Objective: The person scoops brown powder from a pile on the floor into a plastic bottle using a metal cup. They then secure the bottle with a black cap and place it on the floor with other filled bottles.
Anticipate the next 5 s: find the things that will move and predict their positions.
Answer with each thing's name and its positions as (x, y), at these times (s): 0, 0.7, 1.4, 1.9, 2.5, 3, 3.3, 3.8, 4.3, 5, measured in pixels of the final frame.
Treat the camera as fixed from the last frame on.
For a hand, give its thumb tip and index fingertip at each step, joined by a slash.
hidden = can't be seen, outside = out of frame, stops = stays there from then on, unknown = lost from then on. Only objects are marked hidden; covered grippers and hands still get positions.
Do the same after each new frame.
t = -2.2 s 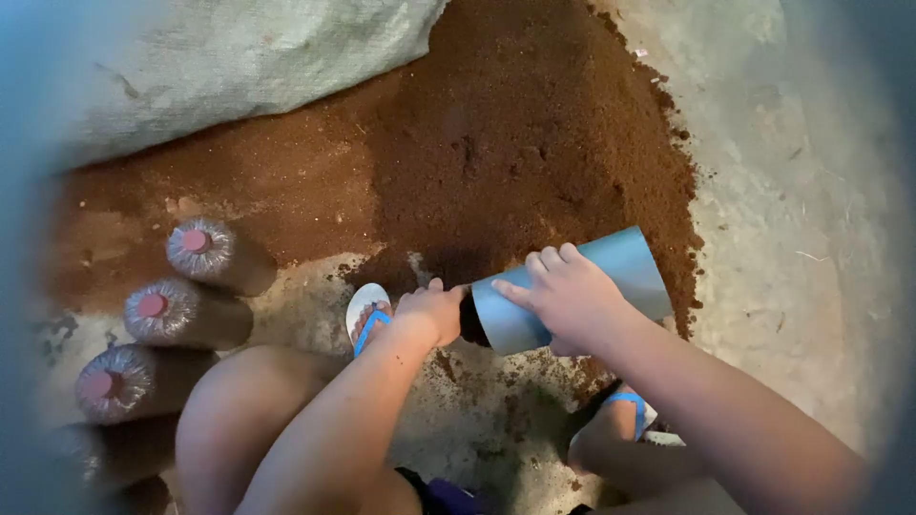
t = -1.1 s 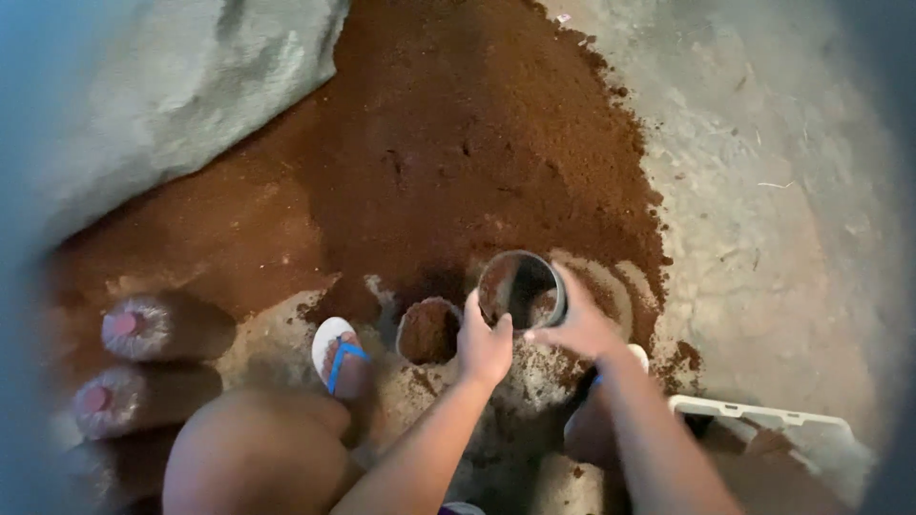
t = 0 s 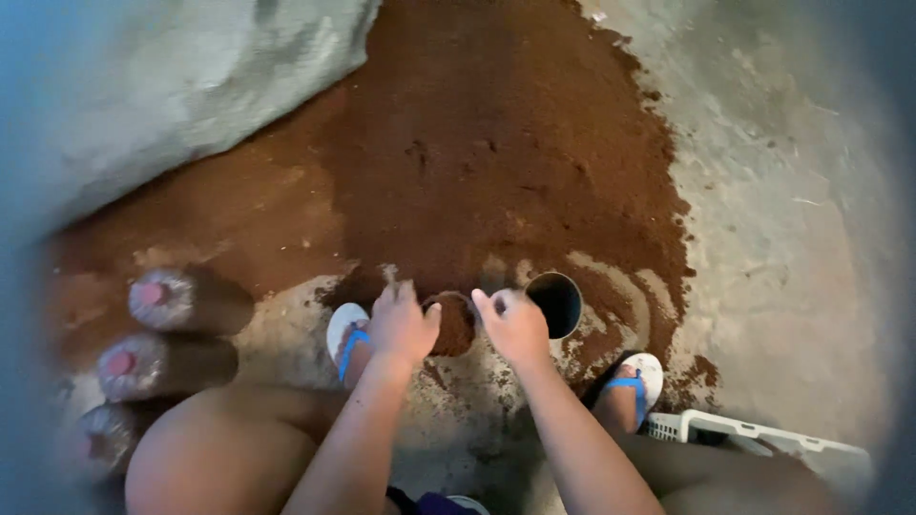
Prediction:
clear plastic bag of brown powder: (449, 323) (441, 337) (465, 323) (462, 331) (450, 348) (456, 340) (455, 373) (453, 373) (442, 376) (439, 353)
left hand: (437, 307)/(408, 286) (406, 332)/(397, 351) (429, 320)/(426, 342) (443, 314)/(429, 314) (416, 365)/(406, 377) (441, 327)/(414, 308) (429, 357)/(419, 370) (418, 358)/(407, 371) (409, 357)/(400, 372) (421, 346)/(406, 325)
right hand: (475, 296)/(488, 312) (484, 344)/(483, 360) (512, 318)/(509, 339) (466, 339)/(489, 363) (479, 359)/(491, 375) (476, 353)/(487, 366) (489, 379)/(496, 401) (483, 370)/(494, 396) (489, 392)/(495, 405) (450, 330)/(446, 329)

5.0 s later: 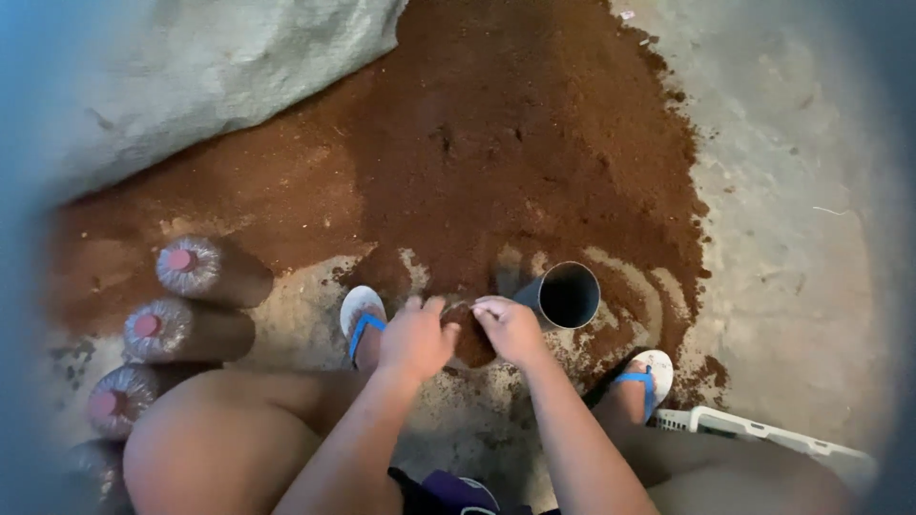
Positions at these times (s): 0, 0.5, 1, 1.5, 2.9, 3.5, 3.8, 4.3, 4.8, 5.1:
clear plastic bag of brown powder: (468, 335) (470, 329) (478, 333) (482, 336) (497, 302) (483, 321) (501, 296) (476, 320) (475, 331) (474, 320)
left hand: (450, 327)/(435, 307) (478, 356)/(472, 354) (478, 349)/(476, 350) (470, 340)/(471, 339) (516, 306)/(507, 309) (486, 319)/(477, 325) (514, 299)/(496, 316) (476, 331)/(464, 338) (465, 310)/(441, 300) (467, 319)/(439, 306)
right hand: (477, 315)/(472, 314) (479, 344)/(470, 345) (487, 342)/(477, 342) (472, 365)/(487, 318) (517, 309)/(509, 316) (490, 321)/(487, 328) (518, 297)/(507, 309) (484, 327)/(487, 333) (491, 316)/(495, 309) (481, 344)/(491, 317)

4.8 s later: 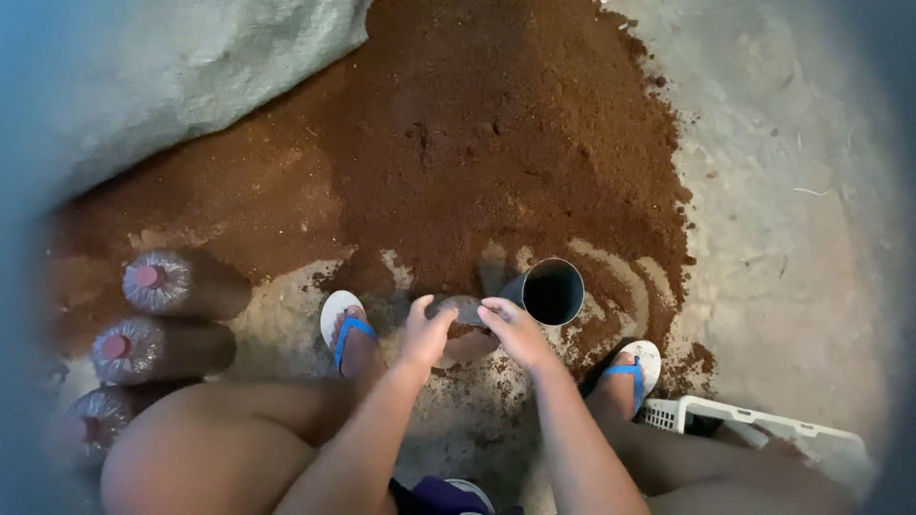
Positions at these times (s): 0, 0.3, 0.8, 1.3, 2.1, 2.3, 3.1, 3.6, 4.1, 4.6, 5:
clear plastic bag of brown powder: (464, 328) (461, 317) (463, 327) (467, 328) (469, 325) (475, 325) (463, 322) (481, 312) (475, 324) (482, 312) (490, 300)
left hand: (452, 307)/(428, 298) (454, 316)/(426, 304) (433, 317)/(418, 293) (463, 357)/(465, 337) (462, 335)/(463, 341) (465, 337)/(464, 340) (470, 333)/(446, 290) (488, 314)/(480, 314) (468, 342)/(481, 326) (486, 310)/(480, 313) (497, 304)/(488, 308)
right hand: (478, 312)/(483, 304) (468, 340)/(478, 313) (505, 322)/(513, 324) (470, 314)/(466, 297) (477, 336)/(466, 335) (472, 363)/(488, 297) (483, 327)/(474, 326) (489, 313)/(485, 319) (487, 337)/(486, 301) (492, 309)/(487, 317) (497, 296)/(491, 303)

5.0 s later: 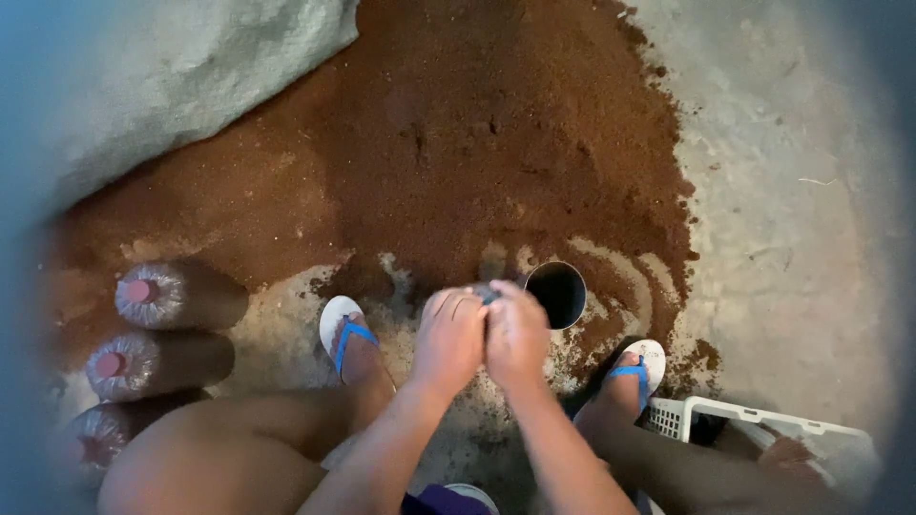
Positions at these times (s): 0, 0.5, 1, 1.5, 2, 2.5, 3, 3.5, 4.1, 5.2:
clear plastic bag of brown powder: (485, 303) (470, 321) (471, 329) (473, 331) (474, 331) (471, 325) (467, 320) (462, 324) (462, 326) (471, 326)
left hand: (492, 308)/(483, 312) (464, 314)/(460, 311) (452, 320)/(438, 312) (435, 335)/(439, 341) (482, 366)/(467, 330) (472, 341)/(456, 360) (470, 331)/(471, 338) (456, 341)/(452, 346) (465, 334)/(470, 327) (392, 292)/(407, 315)
right hand: (492, 299)/(487, 306) (476, 323)/(477, 321) (497, 336)/(495, 305) (516, 308)/(509, 321) (481, 378)/(495, 306) (460, 355)/(479, 295) (462, 350)/(469, 301) (456, 350)/(469, 301) (461, 341)/(460, 324) (484, 318)/(477, 293)

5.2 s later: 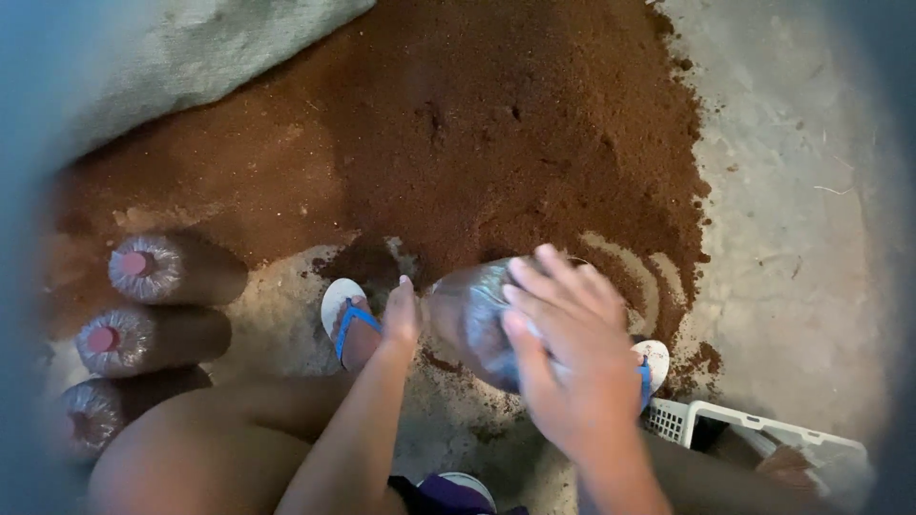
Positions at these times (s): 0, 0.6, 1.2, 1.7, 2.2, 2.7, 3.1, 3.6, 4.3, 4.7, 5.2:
clear plastic bag of brown powder: (484, 320) (459, 321) (485, 328) (482, 324) (480, 324) (474, 319) (472, 316) (471, 318) (470, 327) (453, 328) (493, 321)
left hand: (399, 280)/(412, 304) (436, 291)/(437, 308) (473, 311)/(492, 314) (460, 355)/(479, 338) (485, 366)/(484, 330) (475, 331)/(471, 331) (474, 339)/(472, 339) (472, 334)/(476, 336) (475, 333)/(468, 340) (440, 297)/(431, 287) (408, 289)/(413, 291)
right hand: (512, 318)/(505, 291) (459, 318)/(464, 309) (472, 360)/(519, 308) (467, 366)/(502, 290) (462, 365)/(492, 286) (462, 356)/(477, 288) (463, 349)/(478, 287) (461, 339)/(463, 295) (477, 327)/(464, 298) (470, 322)/(467, 310) (539, 312)/(531, 304)

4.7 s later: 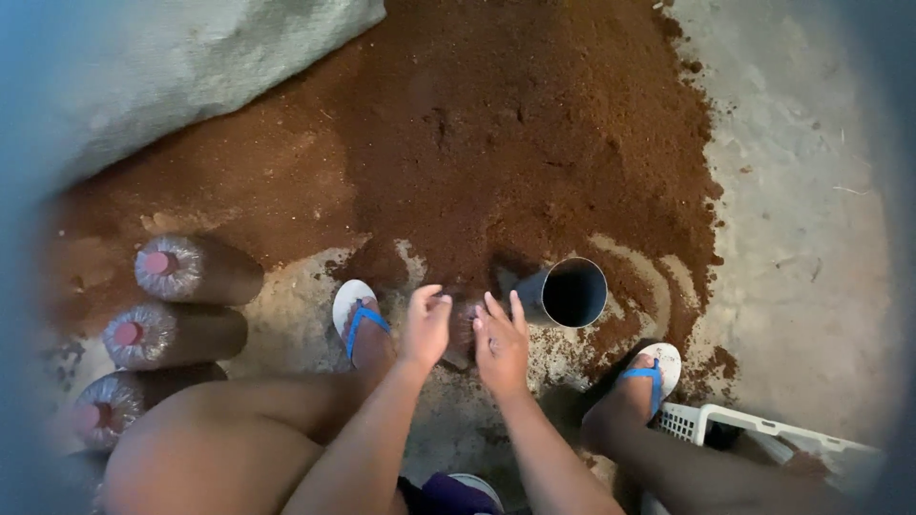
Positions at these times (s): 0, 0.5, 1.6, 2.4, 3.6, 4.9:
clear plastic bag of brown powder: (461, 329) (500, 321) (481, 325) (482, 325) (485, 322) (474, 314)
left hand: (448, 298)/(439, 289) (417, 291)/(422, 293) (445, 281)/(453, 294) (447, 355)/(469, 315) (479, 352)/(478, 339) (479, 332)/(472, 340)
right hand: (478, 323)/(475, 311) (543, 309)/(535, 302) (472, 348)/(507, 305) (470, 367)/(508, 289) (468, 361)/(490, 284) (477, 344)/(477, 287)

